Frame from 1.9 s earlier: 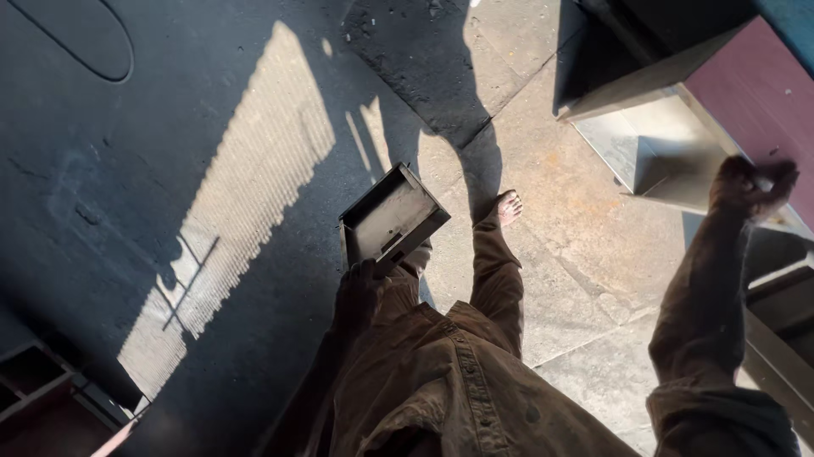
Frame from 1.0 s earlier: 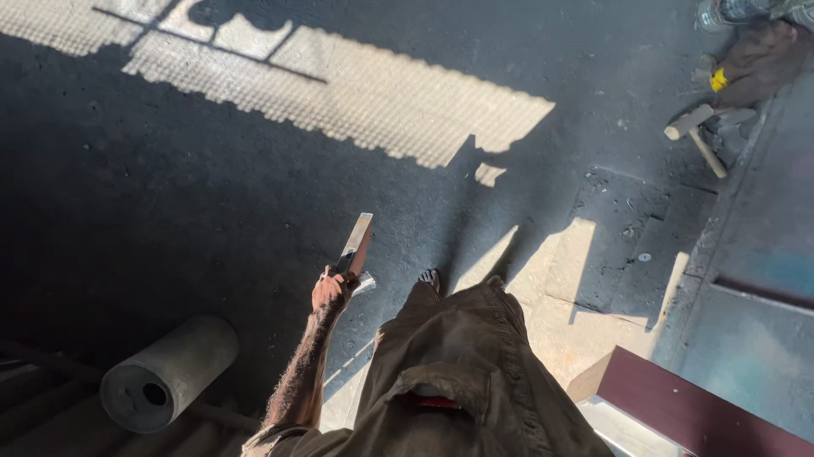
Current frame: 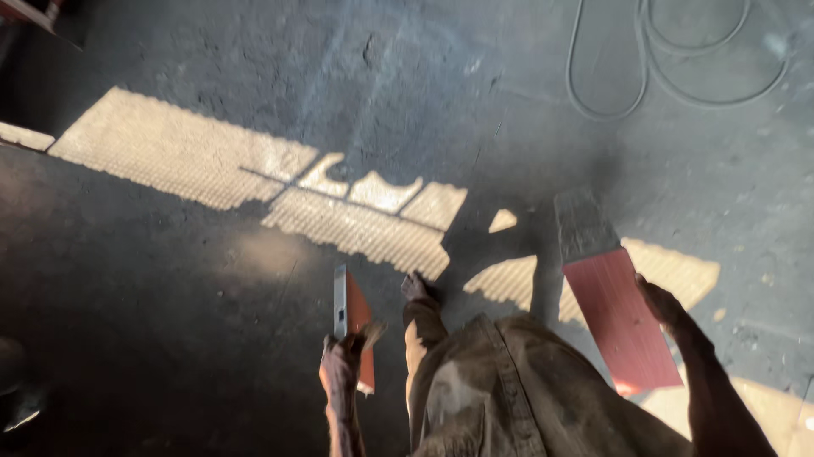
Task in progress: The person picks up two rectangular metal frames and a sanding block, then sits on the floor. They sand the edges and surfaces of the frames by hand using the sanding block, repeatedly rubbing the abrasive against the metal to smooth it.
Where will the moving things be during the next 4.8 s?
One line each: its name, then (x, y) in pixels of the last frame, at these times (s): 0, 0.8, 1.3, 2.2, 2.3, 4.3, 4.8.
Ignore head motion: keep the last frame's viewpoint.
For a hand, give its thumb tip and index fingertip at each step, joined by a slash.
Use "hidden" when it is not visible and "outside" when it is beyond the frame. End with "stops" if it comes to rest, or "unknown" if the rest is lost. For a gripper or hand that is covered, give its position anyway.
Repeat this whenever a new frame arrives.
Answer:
shallow red metal lid panel: (352, 322) (305, 127) (335, 93) (347, 124) (344, 127) (386, 188) (380, 171)
deep red metal box: (610, 298) (479, 217) (487, 136) (432, 162) stops
grey sandpaper piece: (370, 335) (311, 156) (335, 115) (328, 141) (329, 147) (310, 101) (310, 106)
left hand: (359, 340)/(358, 341) (303, 160)/(298, 158) (320, 116)/(321, 110) (322, 138)/(317, 135) (326, 145)/(321, 142) (303, 94)/(297, 88) (303, 100)/(297, 100)
right hand: (618, 279)/(631, 295) (474, 217)/(493, 217) (458, 158)/(476, 141) (371, 134)/(382, 120) (355, 147)/(364, 126) (402, 199)/(411, 183) (393, 177)/(401, 174)

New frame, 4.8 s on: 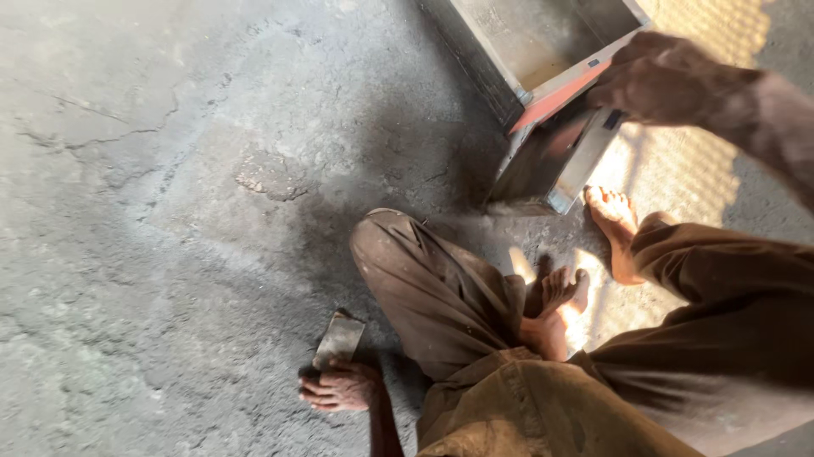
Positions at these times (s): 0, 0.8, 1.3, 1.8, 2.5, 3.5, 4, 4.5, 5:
shallow red metal lid panel: (560, 152) (440, 94) (421, 146) (427, 151) (448, 147) (454, 155) (456, 158) (460, 149) (462, 135)
grey sandpaper piece: (338, 343) (303, 355) (221, 450) (440, 80) (616, 161) hidden hidden (423, 173) (543, 86)
left hand: (326, 356)/(324, 372) (303, 384)/(293, 380) outside/(247, 429) (404, 87)/(382, 79) (424, 188)/(389, 160) (441, 192)/(416, 173) (446, 189)/(415, 165) (437, 185)/(415, 166) (435, 179)/(413, 160)
right hand: (611, 98)/(586, 93) (485, 51)/(498, 8) (435, 115)/(394, 82) (439, 59)/(409, 68) (611, 165)/(620, 146) (508, 134)/(486, 117) (506, 144)/(498, 131) (490, 176)/(471, 155) (548, 92)/(529, 57)

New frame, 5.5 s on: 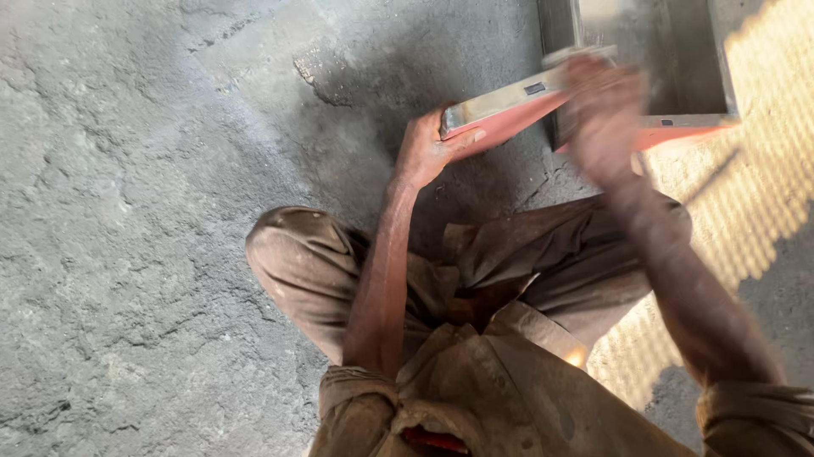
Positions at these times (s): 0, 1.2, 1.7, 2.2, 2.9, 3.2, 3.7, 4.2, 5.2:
grey sandpaper piece: (572, 66) (503, 106) (571, 76) (626, 86) (514, 104) (440, 139) (635, 99) (461, 145) (608, 89)
left hand: (479, 136)/(466, 113) (477, 141)/(467, 123) (477, 141)/(466, 122) (476, 143)/(467, 126) (470, 135)/(461, 112) (460, 135)/(456, 119) (474, 136)/(456, 114) (460, 137)/(448, 106) (467, 137)/(452, 115)
right hand: (568, 113)/(563, 62) (531, 145)/(515, 112) (550, 129)/(542, 82) (609, 106)/(609, 67) (504, 149)/(503, 97) (479, 158)/(468, 116) (628, 118)/(643, 79) (468, 161)/(474, 111) (581, 117)/(591, 68)

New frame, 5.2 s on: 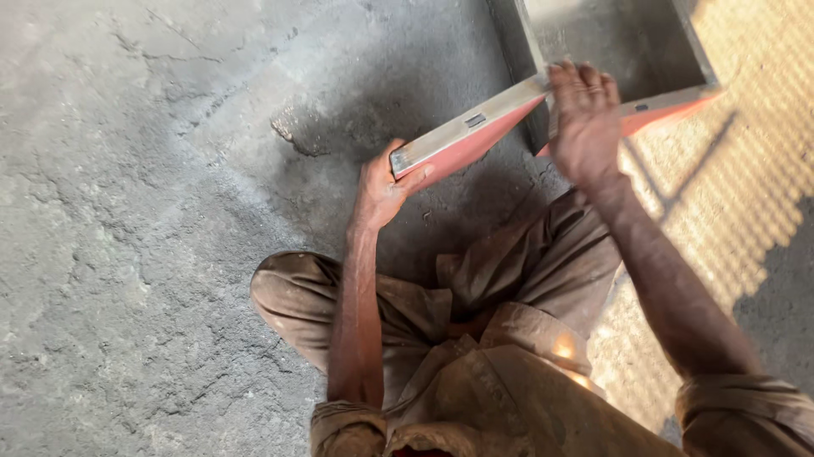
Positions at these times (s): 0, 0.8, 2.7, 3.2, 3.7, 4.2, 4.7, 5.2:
shallow red metal lid panel: (473, 129) (424, 133) hidden hidden hidden (392, 163) (409, 150) (401, 160)
grey sandpaper piece: (557, 95) (559, 182) hidden hidden (330, 202) (318, 229) (393, 197) (410, 150)
left hand: (430, 168)/(413, 149) (460, 98)/(430, 77) unknown
right hand: (539, 127)/(534, 80) (569, 187)/(572, 162) (400, 179)/(379, 151) (395, 198)/(379, 177) (367, 225)/(345, 200) (358, 230)/(325, 216) (389, 206)/(359, 188) (437, 170)/(411, 128)

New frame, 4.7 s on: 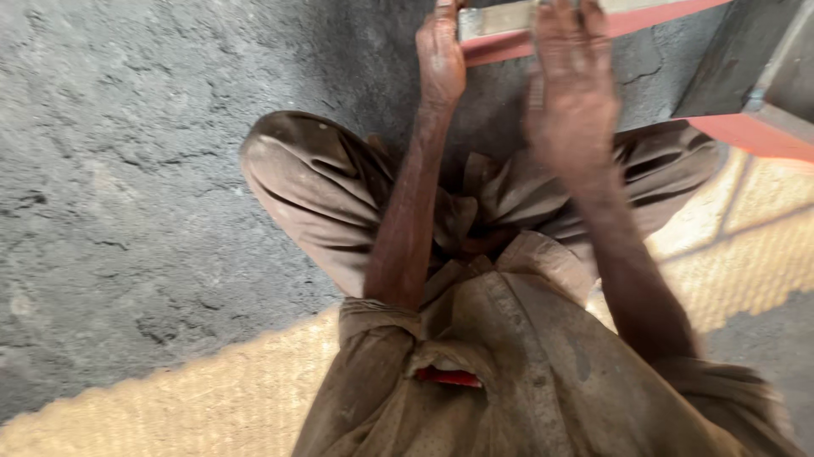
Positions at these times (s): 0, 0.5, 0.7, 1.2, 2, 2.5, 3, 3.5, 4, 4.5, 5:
shallow red metal lid panel: (610, 13) (572, 17) (586, 18) (567, 29) (576, 40) (572, 34) (574, 36) (578, 56) (576, 58) (570, 60) (568, 73)
grey sandpaper piece: (539, 63) (594, 11) (652, 12) (621, 36) (660, 48) (657, 48) (674, 42) (670, 21) (675, 7) (751, 98) (689, 62)
left hand: outside/(470, 2) (546, 37)/outside (583, 16)/outside (566, 44)/(537, 13) (570, 66)/(547, 34) (567, 55)/(543, 20) (569, 62)/(550, 26) (577, 76)/(558, 41) (568, 77)/(553, 44) (564, 80)/(543, 53) (559, 101)/(543, 72)
right hand: (519, 72)/(511, 22) (594, 63)/outside (606, 57)/outside (612, 77)/(620, 23) (655, 94)/(662, 42) (668, 91)/(661, 50) (681, 78)/(688, 30) (641, 43)/(693, 20) (618, 41)/(681, 28) (754, 84)/(754, 86) (665, 64)/(685, 51)

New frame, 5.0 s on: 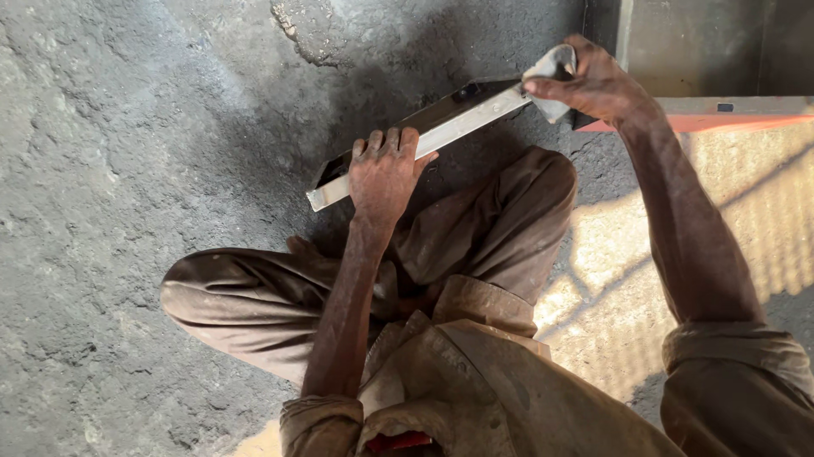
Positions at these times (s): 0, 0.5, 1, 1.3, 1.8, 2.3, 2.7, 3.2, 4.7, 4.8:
shallow red metal lid panel: (430, 135) (435, 129) (436, 126) (434, 127) (432, 123) (437, 120) (435, 115) (444, 104) (432, 119) (434, 116)
grey sandpaper piece: (551, 81) (544, 100) (512, 118) (493, 129) (467, 136) (463, 130) (531, 120) (425, 117) (320, 178) (353, 156)
left hand: (436, 157)/(407, 141) (436, 151)/(406, 131) (439, 144)/(410, 124) (442, 139)/(414, 117) (436, 135)/(416, 114) (432, 132)/(421, 110) (360, 173)/(340, 149) (360, 164)/(342, 141) (337, 160)/(343, 145) (345, 163)/(340, 143)
right hand: (526, 92)/(547, 72) (544, 90)/(551, 78) unknown

